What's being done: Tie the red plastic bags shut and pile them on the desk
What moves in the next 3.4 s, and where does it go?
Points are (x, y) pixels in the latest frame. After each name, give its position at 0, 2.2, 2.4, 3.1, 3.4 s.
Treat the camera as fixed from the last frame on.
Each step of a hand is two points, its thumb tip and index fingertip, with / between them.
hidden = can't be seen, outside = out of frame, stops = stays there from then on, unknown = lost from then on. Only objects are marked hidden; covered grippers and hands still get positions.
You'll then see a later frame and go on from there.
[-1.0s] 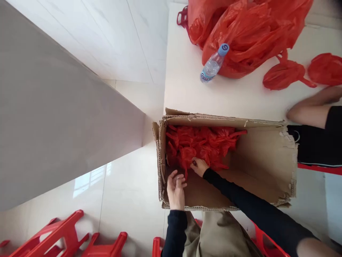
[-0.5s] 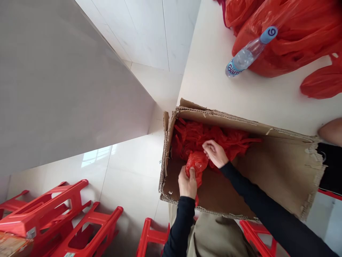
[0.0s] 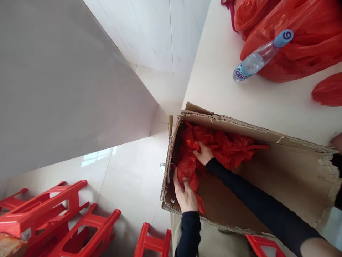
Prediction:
bunch of red plastic bags: (187, 171) (189, 160) stops
bunch of red plastic bags: (233, 151) (233, 146) (233, 145) (240, 152) (248, 149)
left hand: (184, 175)/(179, 169) (183, 160)/(180, 159) stops
right hand: (192, 148)/(193, 145) (219, 154)/(222, 149) (220, 147)/(222, 144) (249, 150)/(251, 148) (245, 158)/(248, 153)

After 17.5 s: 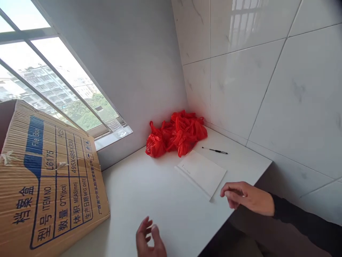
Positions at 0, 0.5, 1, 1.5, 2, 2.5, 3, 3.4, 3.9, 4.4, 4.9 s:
red plastic bag with loose handles: (185, 143) (185, 143) (185, 140) (178, 181) (174, 198) (164, 206) (158, 209) (165, 210) (170, 211) (170, 215) (170, 214)
right hand: (225, 193)/(223, 201) (185, 140)/(185, 136) (187, 133)/(187, 130) (178, 167)/(178, 165) (176, 181)/(178, 181) (179, 181)/(184, 182) (170, 195)/(163, 196) (172, 214)/(176, 220) (182, 201)/(170, 205) (177, 191)/(174, 198) (183, 192)/(181, 197)

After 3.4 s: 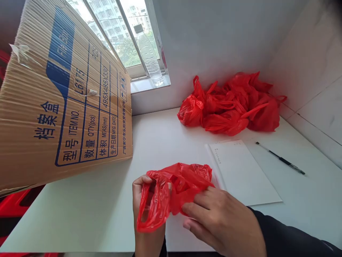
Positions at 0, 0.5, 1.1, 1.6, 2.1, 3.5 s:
left hand: (169, 186)/(152, 184) (165, 194)/(159, 186) (172, 197)/(164, 189) (170, 184)/(161, 193) (170, 180)/(166, 182) (163, 186)/(156, 176)
right hand: (187, 211)/(188, 217) (201, 193)/(184, 187) (198, 177)/(192, 181) (202, 178)/(197, 181) (210, 182)/(205, 188) (202, 178)/(191, 173)

